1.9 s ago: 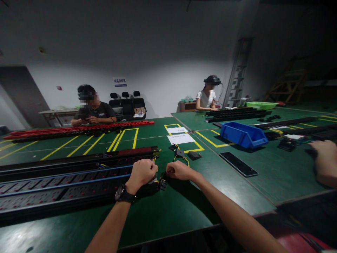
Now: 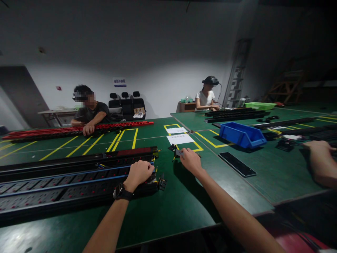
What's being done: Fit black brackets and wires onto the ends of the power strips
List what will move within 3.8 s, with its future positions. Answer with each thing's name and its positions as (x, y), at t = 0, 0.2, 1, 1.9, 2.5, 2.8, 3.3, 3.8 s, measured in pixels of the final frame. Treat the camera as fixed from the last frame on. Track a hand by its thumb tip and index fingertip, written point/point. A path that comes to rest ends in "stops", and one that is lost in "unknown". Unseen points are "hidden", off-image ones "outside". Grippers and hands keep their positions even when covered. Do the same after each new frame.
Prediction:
yellow-green wire: hidden hidden (178, 162) (167, 169) (155, 161) stops
left hand: (151, 165)/(148, 173) (151, 165)/(149, 173) (151, 165)/(148, 172) (163, 167)/(164, 168) (152, 161)/(151, 164) (156, 162)/(153, 164) stops
right hand: (181, 156)/(182, 154) (182, 158)/(184, 159) (173, 156)/(175, 158) (164, 164)/(163, 162) (165, 161)/(164, 161) (164, 163)/(164, 162) stops

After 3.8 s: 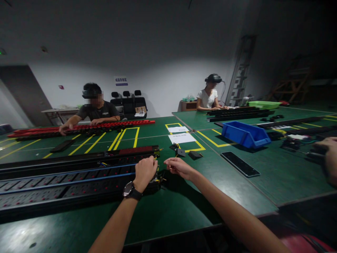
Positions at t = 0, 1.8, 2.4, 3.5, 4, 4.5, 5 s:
right hand: (165, 163)/(164, 164) (154, 171)/(145, 155) (197, 149)/(195, 149) (182, 157)/(182, 153) stops

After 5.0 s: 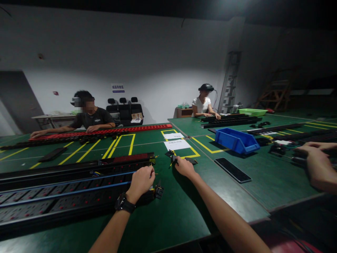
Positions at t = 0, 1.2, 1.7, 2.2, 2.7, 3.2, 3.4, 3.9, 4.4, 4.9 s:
black plastic end bracket: (175, 159) (175, 159) (175, 159) (175, 159) (175, 160) (175, 159) (173, 155) (160, 168) (158, 171) (157, 173)
right hand: (178, 164)/(177, 161) (178, 164)/(177, 161) (178, 164)/(177, 161) (178, 164)/(178, 160) (174, 164)/(179, 161) (174, 163)/(179, 158) (172, 161)/(175, 152) (160, 175)/(157, 165) (159, 162)/(155, 169) (160, 162)/(154, 169)

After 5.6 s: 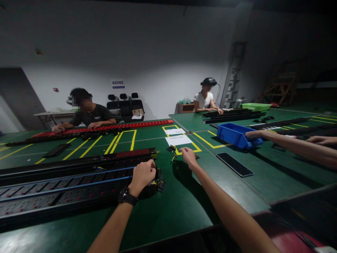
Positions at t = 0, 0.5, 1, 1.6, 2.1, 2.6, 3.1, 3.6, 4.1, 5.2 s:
yellow-green wire: hidden (174, 156) (175, 154) (175, 157) (173, 154) (172, 158) (173, 157) (162, 157) (153, 154) (154, 155)

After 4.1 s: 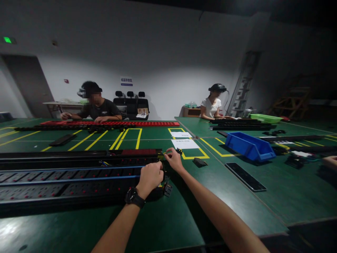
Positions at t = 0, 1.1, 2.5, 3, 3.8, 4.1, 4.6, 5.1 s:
black terminal connector block: (179, 151) (177, 152) (168, 154) stops
left hand: (159, 171)/(160, 171) (159, 170)/(161, 171) (159, 170)/(161, 171) (158, 171)/(160, 171) (158, 169)/(160, 170) (158, 169)/(160, 169) (161, 166)/(163, 162) (160, 162)/(159, 162)
right hand: (165, 155)/(166, 152) (181, 153)/(177, 148) (167, 155)/(166, 154) (167, 157)/(167, 156) (207, 160)/(205, 161) (208, 159)/(206, 158) (172, 159)/(171, 157) (169, 159)/(167, 159)

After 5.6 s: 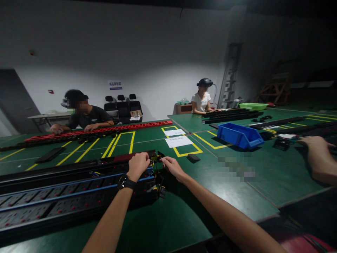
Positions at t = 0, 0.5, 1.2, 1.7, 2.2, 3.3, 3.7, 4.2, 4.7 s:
yellow-green wire: (155, 159) (154, 162) (153, 161) (154, 160) (154, 160) (161, 160) hidden hidden hidden
black plastic end bracket: (193, 158) (193, 158) (193, 158) (193, 158) (193, 158) (171, 161) (162, 162) (158, 166) (157, 166)
right hand: (162, 159)/(159, 162) (157, 159)/(153, 161) stops

